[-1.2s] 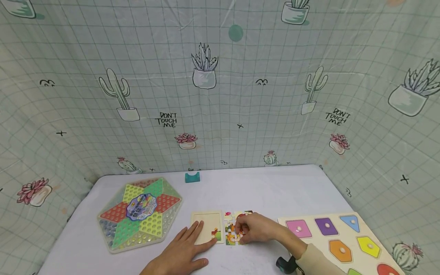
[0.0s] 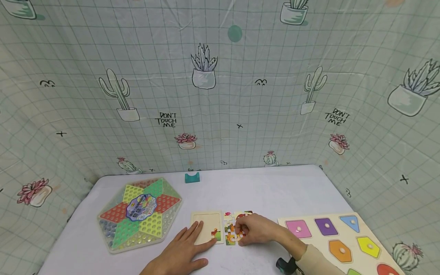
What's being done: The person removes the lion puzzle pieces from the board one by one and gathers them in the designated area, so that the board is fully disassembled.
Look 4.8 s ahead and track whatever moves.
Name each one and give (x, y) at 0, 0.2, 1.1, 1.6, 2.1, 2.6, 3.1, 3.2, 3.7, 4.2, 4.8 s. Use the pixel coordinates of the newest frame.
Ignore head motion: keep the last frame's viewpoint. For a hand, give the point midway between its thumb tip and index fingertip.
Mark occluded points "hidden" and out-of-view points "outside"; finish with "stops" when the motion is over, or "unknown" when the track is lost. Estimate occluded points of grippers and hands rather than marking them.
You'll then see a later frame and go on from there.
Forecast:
green and red corner puzzle piece: (216, 235) (216, 235) (216, 235) (216, 235) (216, 235) (216, 235) (217, 236) (217, 236) (240, 233) (254, 237) (254, 237)
right hand: (240, 238) (240, 237) (223, 230) (220, 234) (220, 234) (220, 233) (218, 229) (219, 229) (241, 224) (254, 229) (253, 229)

